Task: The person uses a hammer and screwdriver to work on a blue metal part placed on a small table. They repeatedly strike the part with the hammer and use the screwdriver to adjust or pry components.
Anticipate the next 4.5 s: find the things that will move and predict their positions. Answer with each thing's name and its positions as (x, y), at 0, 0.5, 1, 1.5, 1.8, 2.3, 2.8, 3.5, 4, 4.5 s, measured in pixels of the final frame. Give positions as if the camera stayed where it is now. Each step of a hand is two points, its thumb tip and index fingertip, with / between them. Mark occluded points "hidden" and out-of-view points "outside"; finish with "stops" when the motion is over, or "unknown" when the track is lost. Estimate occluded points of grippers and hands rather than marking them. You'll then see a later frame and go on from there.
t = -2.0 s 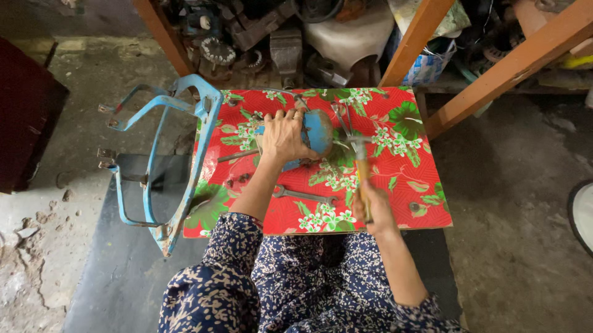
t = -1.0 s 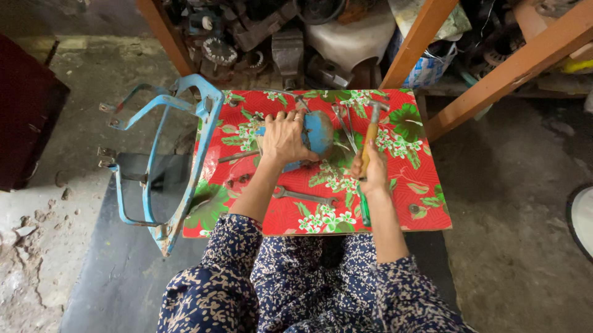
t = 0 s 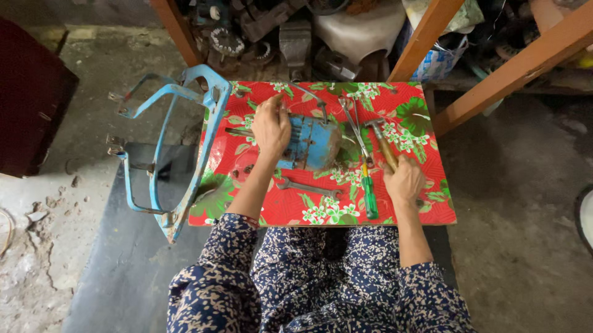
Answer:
blue electric motor: (301, 142) (298, 139) (303, 132) stops
wooden-handled hammer: (387, 154) (384, 154) (384, 154) (380, 150) (370, 147) (378, 152) (371, 150) (359, 171) (346, 175) (356, 173)
left hand: (284, 101)/(280, 95) (291, 104)/(283, 107) (281, 99)/(269, 105) stops
right hand: (384, 163)/(399, 160) (330, 125)/(331, 113) (330, 108)/(328, 103) (376, 157)/(389, 155) (370, 151)/(362, 160) (379, 151)/(365, 161) (364, 151)/(355, 162) (357, 172)/(350, 182) (348, 176)/(342, 185) (354, 173)/(345, 183)

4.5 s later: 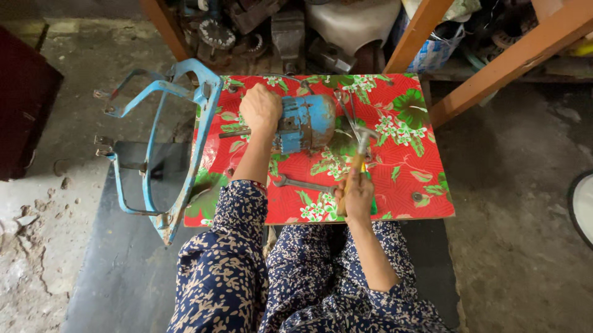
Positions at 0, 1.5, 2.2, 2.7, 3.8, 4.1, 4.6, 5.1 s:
blue electric motor: (296, 124) (298, 140) (299, 133) (296, 126) (301, 127) (297, 128) (292, 128) (292, 130)
wooden-handled hammer: (355, 169) (373, 160) (367, 161) (343, 179) (369, 161) (376, 156) stops
left hand: (268, 95)/(264, 100) (275, 108)/(271, 112) (272, 101)/(266, 108) (271, 94)/(266, 102) (270, 95)/(268, 103) (257, 103)/(256, 101) (261, 176)/(254, 170) (269, 168)/(266, 166)
right hand: (353, 170)/(344, 179) (370, 157)/(358, 164) (366, 160)/(358, 169) (340, 179)/(336, 189) (353, 132)/(364, 122) (301, 101)/(304, 98) (303, 100)/(304, 107) (296, 104)/(300, 106)

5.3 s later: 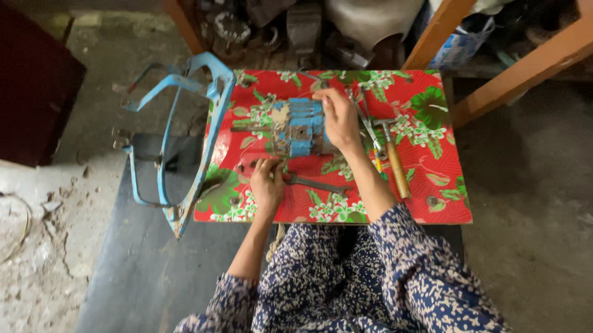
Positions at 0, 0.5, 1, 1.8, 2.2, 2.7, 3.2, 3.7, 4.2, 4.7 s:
small dark screw: hidden (325, 148) (340, 117) (324, 106) stops
left hand: (282, 162)/(280, 160) (331, 142)/(328, 150) (316, 90)/(305, 109) (306, 84)/(301, 94) stops
right hand: (323, 97)/(317, 93) (330, 151)/(328, 140) (341, 118)/(342, 116) (326, 110)/(327, 103) (325, 104)/(327, 98) (328, 107)/(328, 101) (333, 106)/(329, 101) (331, 106)/(331, 103) (326, 104)/(332, 104) (325, 104)/(332, 103)

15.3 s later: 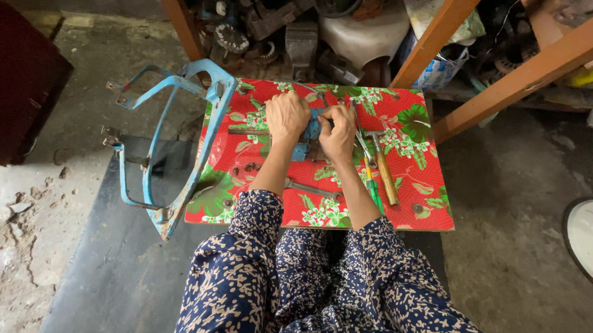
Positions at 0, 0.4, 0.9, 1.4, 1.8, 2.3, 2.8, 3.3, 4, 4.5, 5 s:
left hand: (301, 98)/(293, 106) (300, 98)/(294, 106) (300, 98)/(294, 105) (299, 99)/(293, 106) (300, 98)/(293, 106) (300, 99)/(294, 106) (300, 99)/(293, 106) (299, 99)/(293, 107) (300, 99)/(294, 106) (298, 99)/(294, 107) (287, 94)/(281, 91)

